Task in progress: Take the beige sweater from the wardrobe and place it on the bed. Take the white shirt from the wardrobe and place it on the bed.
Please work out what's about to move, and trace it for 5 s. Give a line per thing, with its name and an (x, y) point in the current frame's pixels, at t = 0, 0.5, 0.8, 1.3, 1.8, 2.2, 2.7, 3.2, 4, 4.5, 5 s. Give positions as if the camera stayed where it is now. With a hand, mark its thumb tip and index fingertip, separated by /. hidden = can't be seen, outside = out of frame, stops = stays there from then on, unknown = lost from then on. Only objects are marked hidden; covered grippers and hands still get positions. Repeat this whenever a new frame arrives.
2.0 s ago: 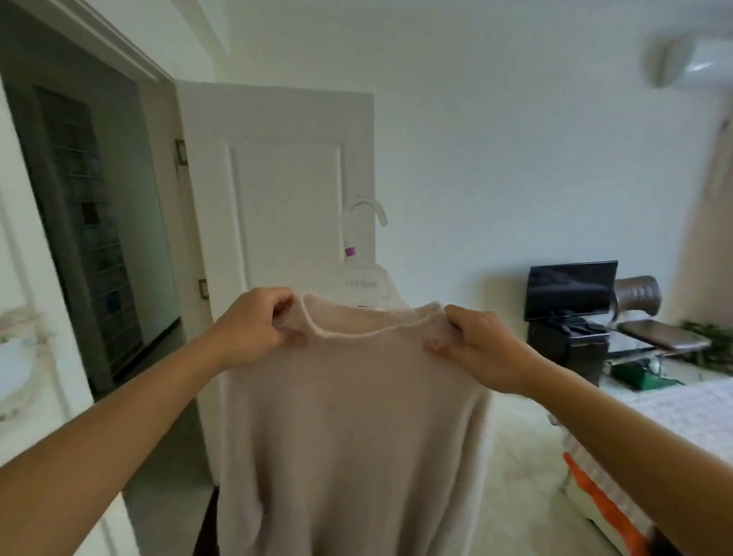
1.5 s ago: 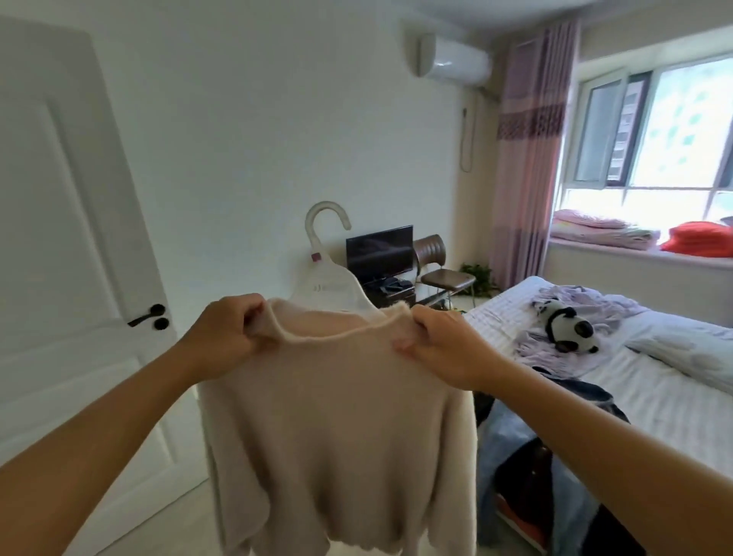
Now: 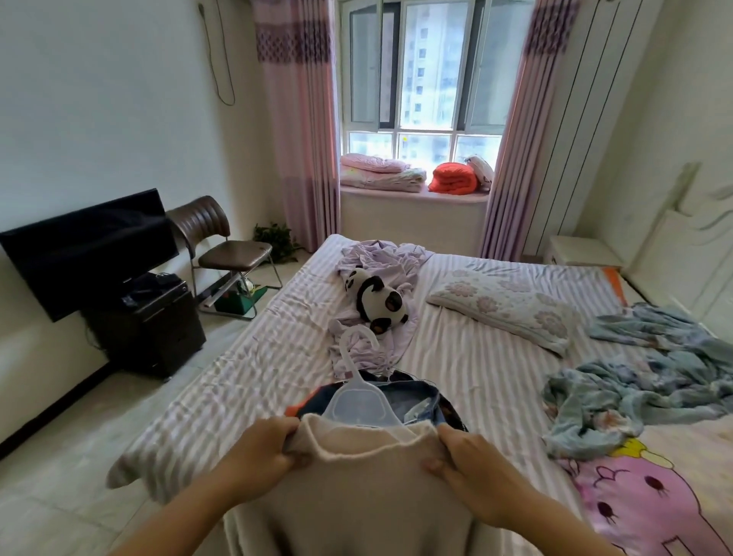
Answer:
beige sweater on plastic hanger: (357, 504) (374, 400) (380, 390) (389, 424) (390, 444) (388, 442) (372, 443) (372, 443) (372, 443) hidden hidden
left hand: (311, 455)/(291, 455) (343, 358)/(341, 359) (340, 359)/(347, 347) (370, 397)/(360, 371) (381, 414)/(368, 382) (376, 404)/(367, 377) (369, 367)/(363, 363) (346, 340)/(338, 332) (81, 546)/(45, 519) unknown
right hand: (426, 458)/(438, 455) (417, 362)/(420, 366) (411, 353)/(411, 356) (417, 391)/(413, 385) (416, 402)/(412, 397) (412, 396)/(413, 392) (390, 361)/(394, 360) (365, 341)/(378, 339) (166, 500)/(182, 453) unknown

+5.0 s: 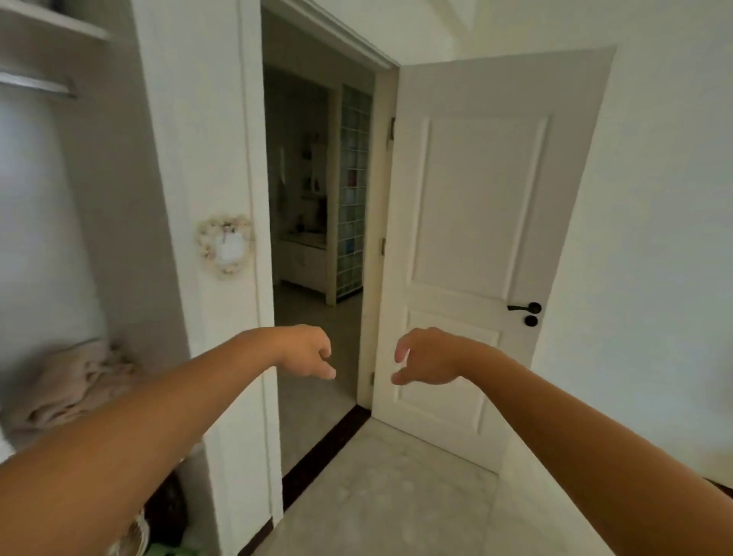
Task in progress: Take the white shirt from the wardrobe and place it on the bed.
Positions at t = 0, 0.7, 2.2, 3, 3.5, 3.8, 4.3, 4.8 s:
white shirt on wire hanger: hidden outside outside outside (10, 243) (15, 257) (108, 273) (315, 351)
left hand: (335, 371)/(319, 366) (84, 339)/(70, 344) outside outside outside outside (129, 206)/(136, 213) (332, 249)/(337, 259)
right hand: (388, 374)/(401, 363) (157, 316)/(162, 300) outside outside (54, 168)/(49, 168) (101, 181)/(104, 187) (231, 208)/(236, 225) (451, 286)/(449, 300)

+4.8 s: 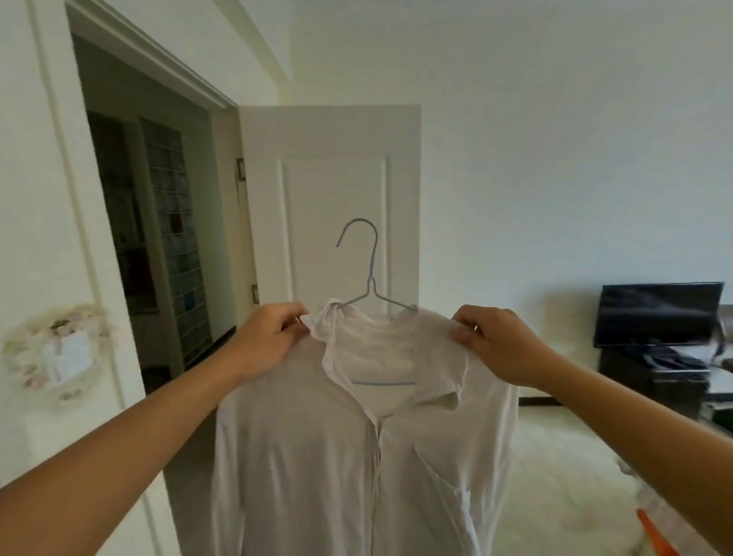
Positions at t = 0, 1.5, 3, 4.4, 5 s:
white shirt on wire hanger: (366, 453) outside outside outside outside
left hand: (310, 321)/(317, 331) outside outside outside outside
right hand: (455, 326)/(457, 340) outside outside outside outside

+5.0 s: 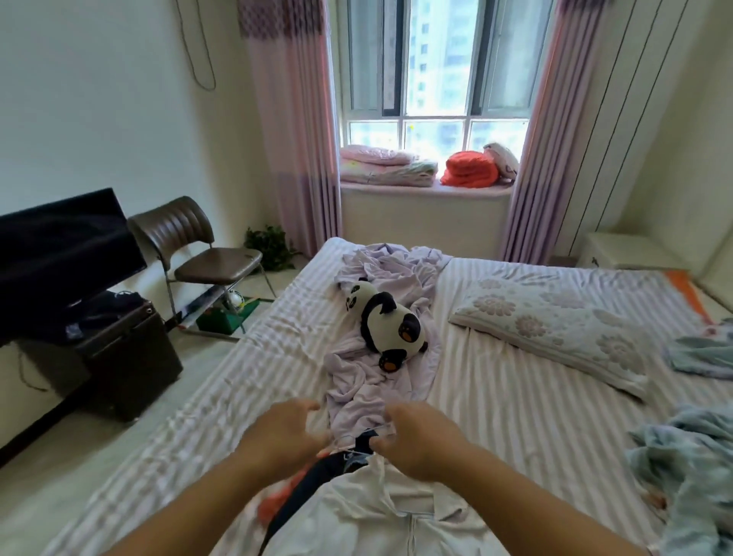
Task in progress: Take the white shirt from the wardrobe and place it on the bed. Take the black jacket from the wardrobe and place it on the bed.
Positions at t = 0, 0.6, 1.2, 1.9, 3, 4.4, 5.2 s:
left hand: (340, 430)/(324, 398) outside/(43, 474) unknown
right hand: (371, 434)/(388, 429) outside/(256, 515) unknown

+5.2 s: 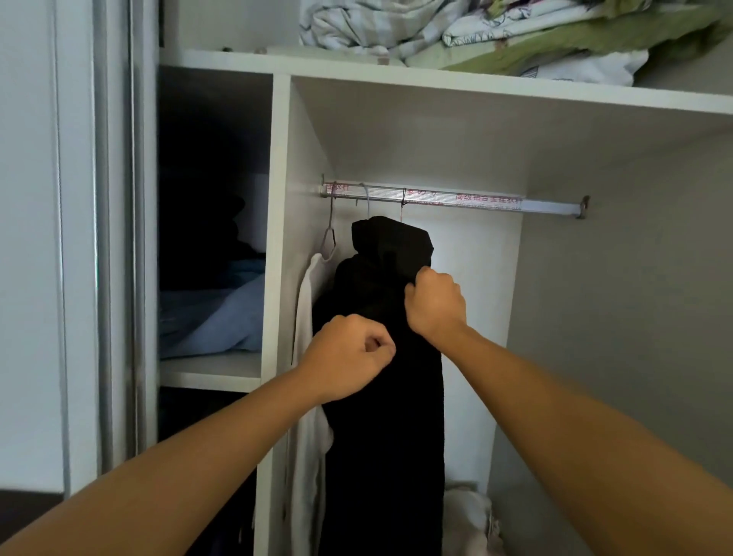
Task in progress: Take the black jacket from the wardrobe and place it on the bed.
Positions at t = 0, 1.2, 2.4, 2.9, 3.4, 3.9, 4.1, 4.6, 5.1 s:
black jacket on wire hanger: (384, 407) (387, 406) (446, 395) (477, 391) (545, 432) outside outside hidden hidden
left hand: (391, 348)/(399, 356) (388, 351)/(390, 338) (382, 286)/(379, 274) (380, 277)/(370, 270) (419, 292)/(413, 271) (513, 363)/(512, 310) (615, 465)/(610, 411) unknown
right hand: (415, 280)/(420, 292) (367, 283)/(387, 273) (472, 255)/(487, 259) (491, 241)/(511, 245) (591, 268)/(619, 271) outside unknown

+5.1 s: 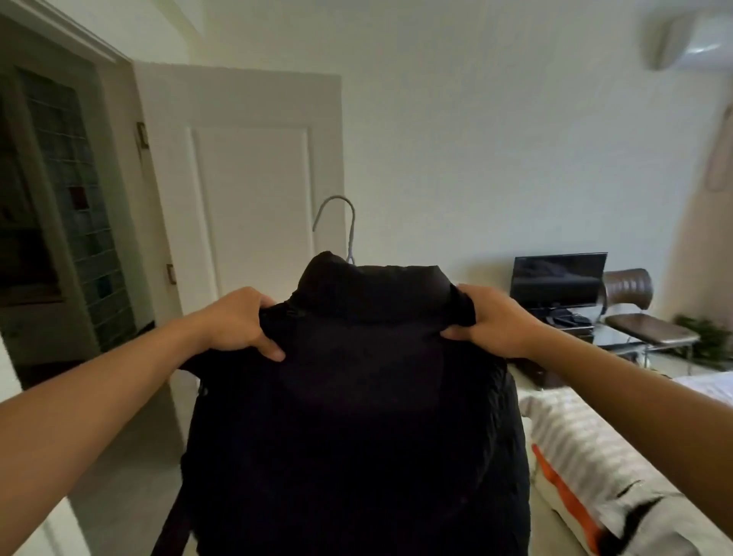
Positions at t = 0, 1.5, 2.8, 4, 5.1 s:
black jacket on wire hanger: (361, 436) outside outside outside outside
left hand: (278, 361)/(285, 336) (722, 353)/(732, 345) outside outside outside
right hand: (439, 332)/(445, 314) outside outside outside outside

